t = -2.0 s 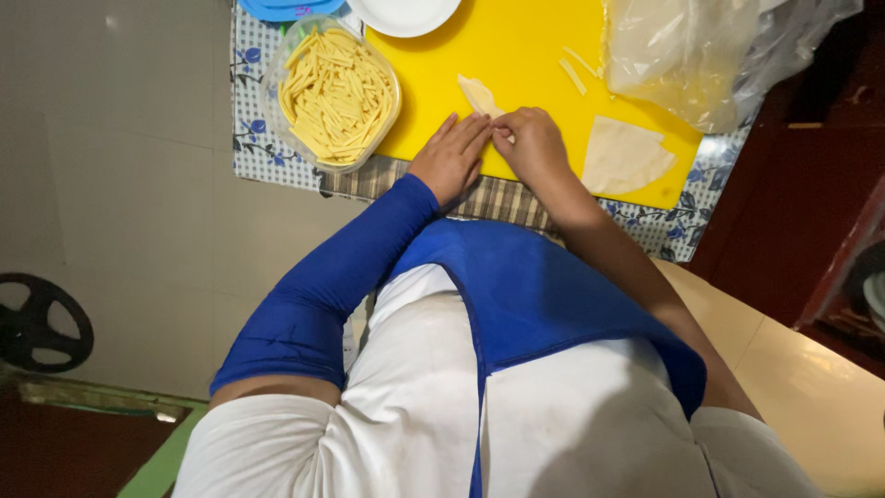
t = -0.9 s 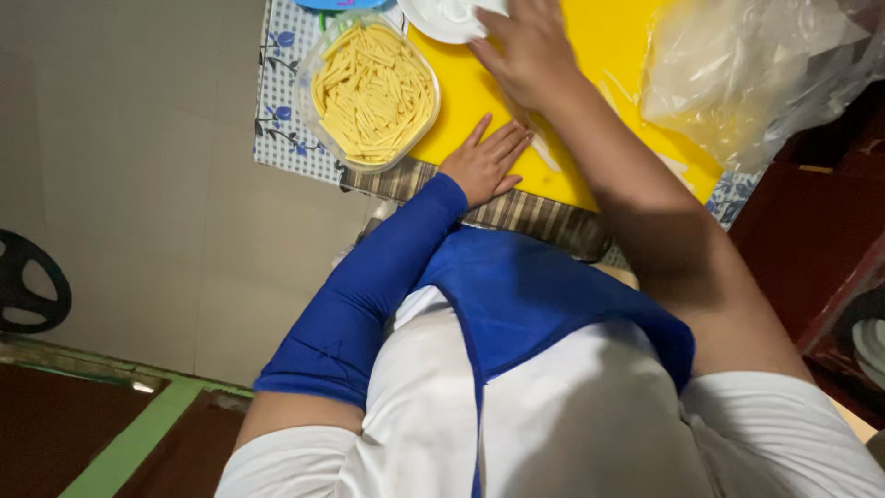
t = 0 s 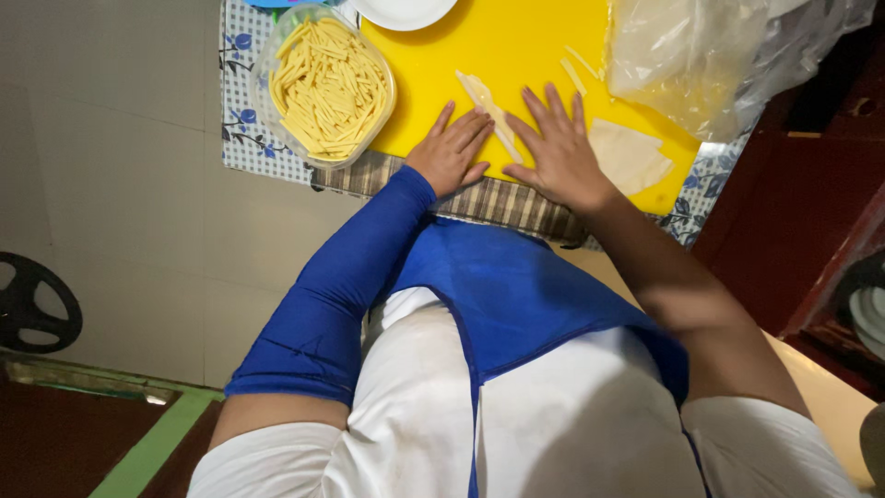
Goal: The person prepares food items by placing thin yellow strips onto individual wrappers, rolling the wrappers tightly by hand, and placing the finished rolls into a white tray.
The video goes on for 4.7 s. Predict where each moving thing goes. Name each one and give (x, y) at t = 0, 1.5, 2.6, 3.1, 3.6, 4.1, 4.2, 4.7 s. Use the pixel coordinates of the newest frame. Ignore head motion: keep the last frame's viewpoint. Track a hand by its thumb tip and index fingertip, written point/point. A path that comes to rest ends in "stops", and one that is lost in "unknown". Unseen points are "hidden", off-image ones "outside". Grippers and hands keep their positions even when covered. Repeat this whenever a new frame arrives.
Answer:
thin rolled wrapper: (491, 115) (550, 123) (520, 40) outside outside outside outside hidden
left hand: (486, 166)/(491, 124) (574, 177)/(602, 101) (513, 34)/(515, 25) outside (489, 13)/outside (481, 22)/outside (480, 24)/outside (470, 82)/(471, 34)
right hand: (505, 177)/(507, 122) (582, 233)/(608, 211) (532, 48)/(521, 33) outside outside outside outside outside

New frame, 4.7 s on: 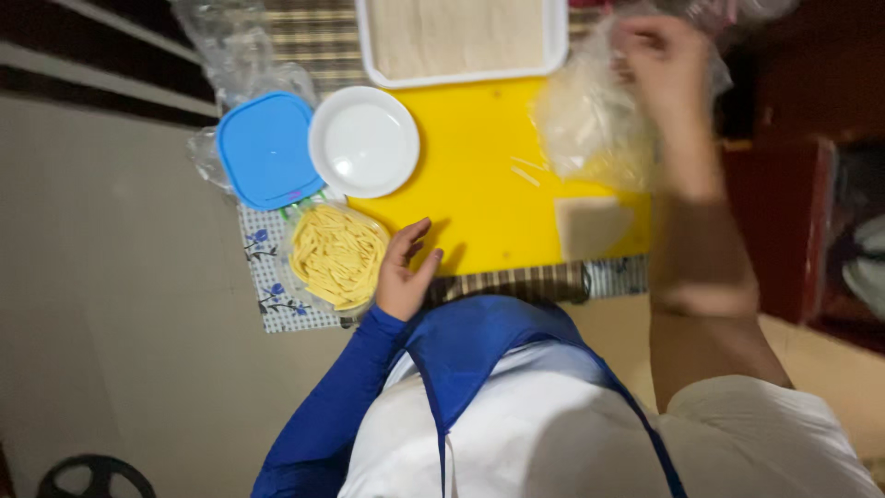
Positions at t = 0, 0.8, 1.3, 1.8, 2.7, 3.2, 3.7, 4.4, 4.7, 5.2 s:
pale wedge-shaped wrapper: (603, 225) (587, 215) (623, 204) (576, 216) (572, 233) (533, 211) (527, 240) (527, 198) (503, 236) (503, 236)
pale wedge-shaped wrapper: hidden hidden (662, 243) (625, 274) (612, 286) (602, 247) (630, 250) (633, 261) stops
left hand: (438, 254)/(427, 222) (518, 311)/(520, 296) (570, 293)/(573, 273) (611, 292)/(615, 259) (592, 287)/(603, 276) (517, 231)/(524, 229) (522, 244)/(528, 245) (470, 278)/(464, 254) (467, 292)/(459, 266) (473, 301)/(472, 286)
right hand: (624, 37)/(623, 31) (631, 228)/(645, 227) (661, 241)/(674, 231) (632, 283)/(635, 267) (620, 303)/(635, 287) (646, 249)/(650, 247) (616, 236)/(616, 222) (536, 236)/(528, 218) (521, 249)/(522, 230) (561, 208)/(567, 202)

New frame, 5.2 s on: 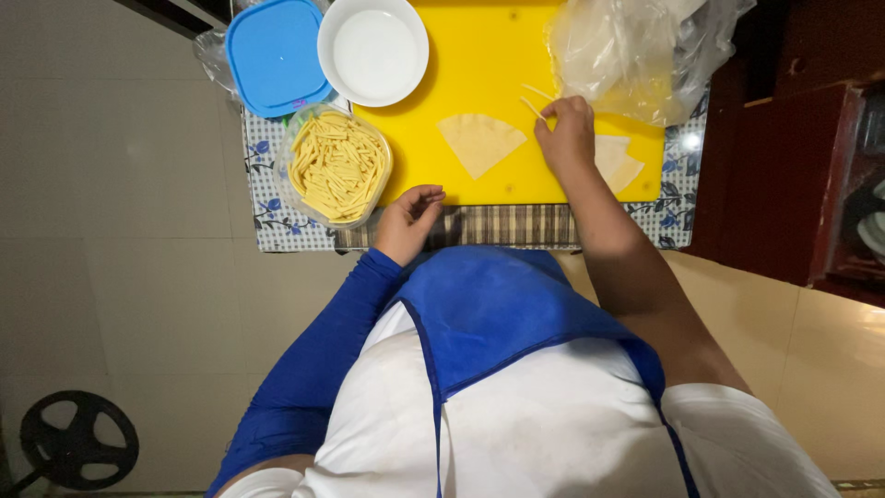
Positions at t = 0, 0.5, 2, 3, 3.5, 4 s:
pale wedge-shaped wrapper: (480, 141) (480, 141) (480, 141) (463, 155) (458, 153) (455, 158)
thin yellow cheese strip: (532, 109) (541, 103) (522, 147) (523, 131) stops
left hand: (437, 207)/(438, 192) (437, 210)/(438, 198) (473, 172)/(468, 173) (439, 195)/(443, 185) (446, 193)/(449, 185) (449, 189)/(445, 186)
right hand: (541, 122)/(548, 115) (555, 115)/(556, 107) (538, 151)/(536, 146) (464, 204)/(470, 183) (458, 190)/(463, 183) (459, 192)/(465, 188)

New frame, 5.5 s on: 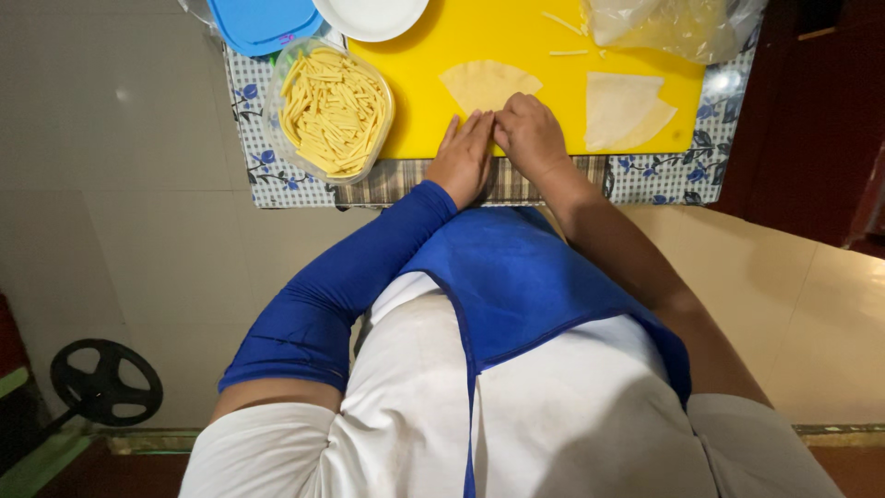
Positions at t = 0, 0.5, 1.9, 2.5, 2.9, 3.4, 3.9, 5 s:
left hand: (487, 154)/(489, 114) (506, 169)/(493, 110) (471, 138)/(481, 106) (488, 150)/(496, 102) (504, 125)/(501, 82) (498, 138)/(493, 100) (494, 140)/(489, 106) (490, 136)/(500, 102)
right hand: (494, 128)/(499, 123) (521, 116)/(526, 103) (486, 122)/(492, 118) (541, 106)/(550, 93) (400, 107)/(391, 70) (366, 26)/outside (502, 121)/(500, 76) (491, 133)/(503, 53)

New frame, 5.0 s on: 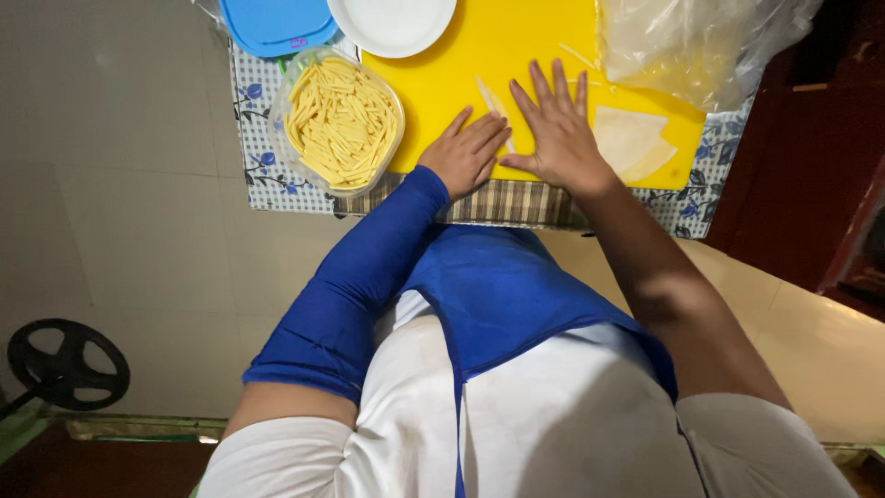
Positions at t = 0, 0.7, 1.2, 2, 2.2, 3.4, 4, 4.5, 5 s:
pale wedge-shaped wrapper: (495, 115) (537, 115) (549, 110) outside outside outside hidden hidden hidden
left hand: (494, 160)/(507, 128) (556, 173)/(590, 114) (556, 135)/(563, 67) (483, 97)/(469, 46) (482, 99)/(467, 51) (481, 88)/(465, 40) (486, 89)/(474, 40) (499, 104)/(490, 55) (406, 241)/(408, 239)
right hand: (497, 159)/(515, 81) (590, 221)/(628, 173) (604, 162)/(625, 138) outside outside outside (554, 42)/(549, 37) (635, 197)/(634, 183) (655, 198)/(655, 199)

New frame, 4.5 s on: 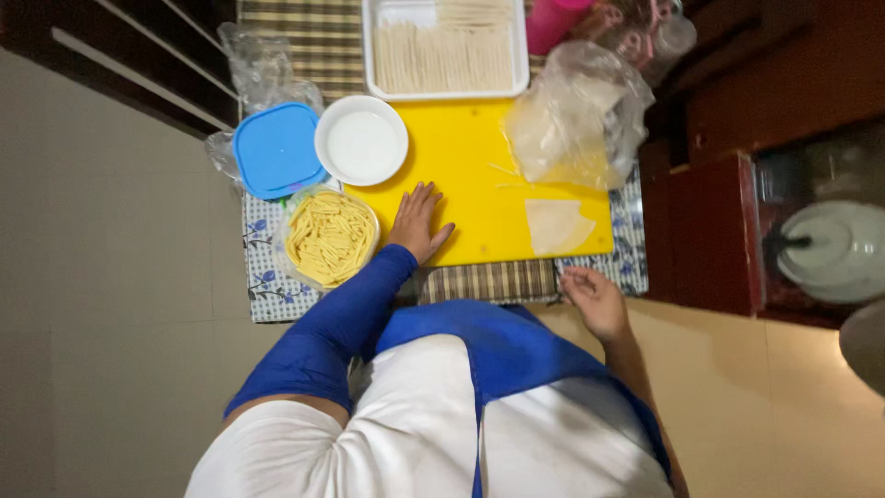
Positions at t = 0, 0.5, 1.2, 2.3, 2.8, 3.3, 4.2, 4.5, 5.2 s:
pale wedge-shaped wrapper: (567, 230) (567, 230) (563, 248) (469, 265) (444, 240) (444, 240) (444, 240) (437, 240) (437, 234)
thin yellow cheese strip: (510, 185) (510, 185) (510, 185) (510, 185) (510, 185) (502, 211) (441, 269) (438, 271) hidden
left hand: (450, 227)/(438, 196) (387, 343)/(388, 342) (352, 401)/(350, 396) (370, 358)/(371, 332) (377, 342)/(377, 322) (386, 326)/(387, 311) (419, 274)/(426, 265) (424, 266)/(422, 265) (429, 267)/(428, 265)
right hand: (570, 282)/(567, 272) (587, 282)/(588, 283) (578, 257)/(589, 251) (448, 256)/(446, 249) (498, 190)/(499, 180) (505, 212)/(504, 201) (453, 273)/(455, 260) (443, 277)/(445, 268) (438, 266)/(442, 262)

